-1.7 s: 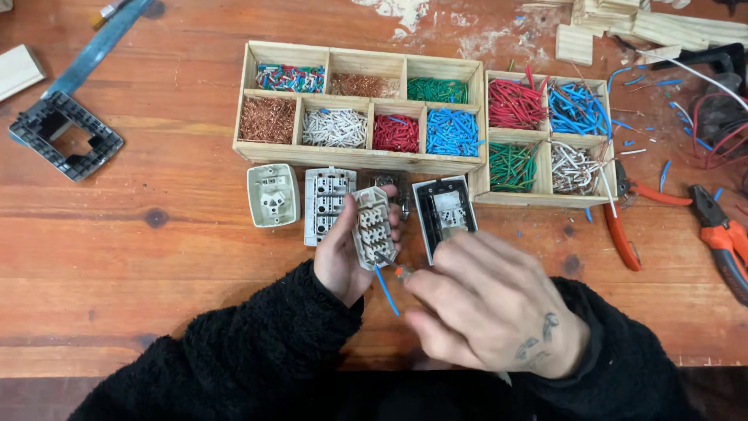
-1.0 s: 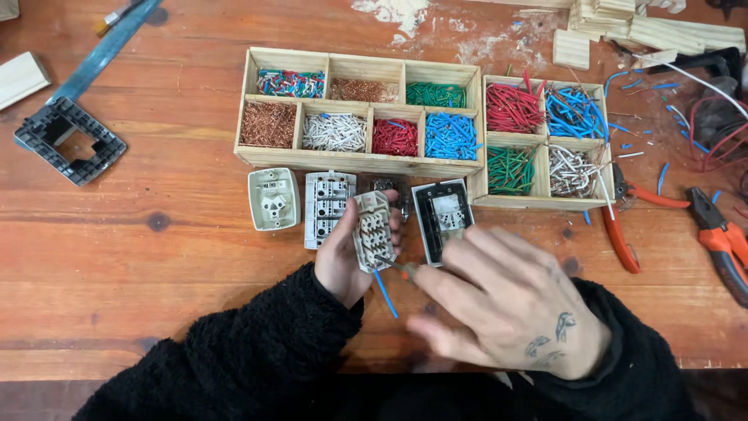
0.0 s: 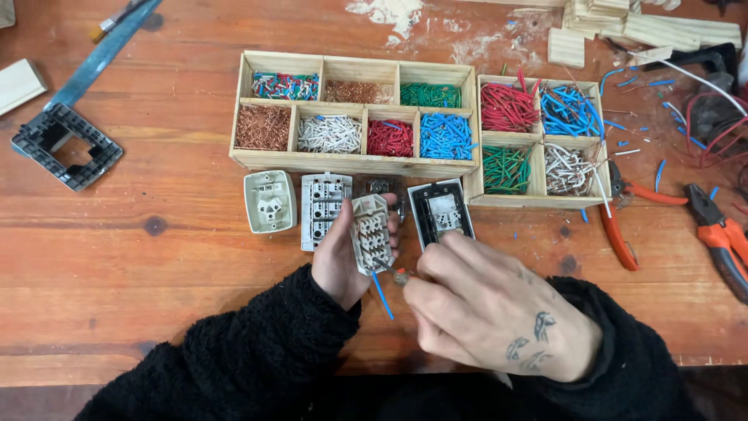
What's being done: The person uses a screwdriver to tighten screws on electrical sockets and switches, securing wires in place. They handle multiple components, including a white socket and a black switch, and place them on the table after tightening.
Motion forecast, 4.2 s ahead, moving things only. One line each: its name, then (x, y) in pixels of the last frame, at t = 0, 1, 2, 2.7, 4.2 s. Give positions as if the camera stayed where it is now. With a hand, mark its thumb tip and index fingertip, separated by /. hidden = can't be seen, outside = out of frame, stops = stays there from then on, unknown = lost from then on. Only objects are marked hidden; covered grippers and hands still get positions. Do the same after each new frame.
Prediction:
white multi-terminal socket block: (370, 234) (370, 233) (368, 232) (373, 235) (341, 220)
short blue wire: (381, 295) (381, 295) (381, 295) (381, 295) (362, 268)
left hand: (346, 200)/(396, 199) (334, 196)/(395, 199) (334, 196)/(391, 197) (345, 199)/(397, 202) (290, 193)/(352, 179)
right hand: (420, 295)/(419, 289) (399, 322)/(409, 260) (424, 299)/(399, 294) (421, 310)/(393, 310) (364, 285)/(389, 297)

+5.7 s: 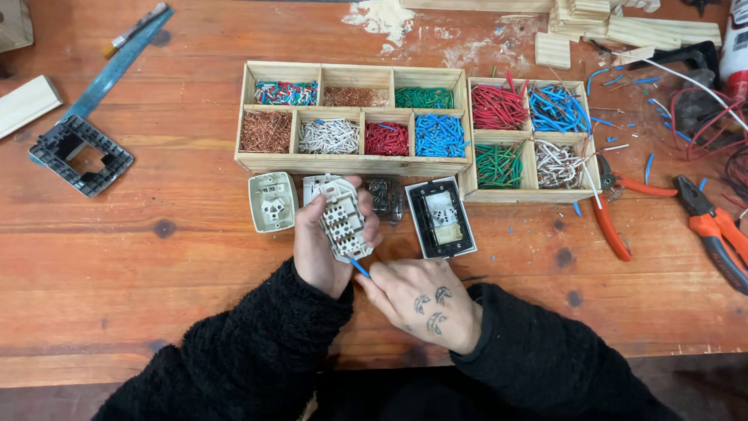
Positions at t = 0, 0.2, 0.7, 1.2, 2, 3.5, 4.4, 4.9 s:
white multi-terminal socket block: (342, 220) (338, 220) (320, 209) (195, 186) (222, 223) (228, 223) stops
orange-handled screwdriver: hidden hidden hidden hidden hidden (625, 144) (632, 159) (632, 159)
short blue wire: (360, 268) (360, 268) (358, 268) (356, 279) (574, 218) (597, 140) stops
left hand: (322, 198)/(356, 184) (324, 197)/(350, 183) (267, 183)/(324, 166) (144, 165)/(182, 150) (204, 194)/(206, 187) (188, 222)/(182, 223) (321, 324)/(303, 347) (293, 238)/(347, 237)
right hand: (360, 281)/(388, 290) (360, 282)/(387, 291) (360, 282)/(385, 291) (360, 294)/(391, 299) (571, 234)/(570, 245) (610, 155)/(634, 148) (503, 299)/(502, 290) (557, 247)/(521, 232)

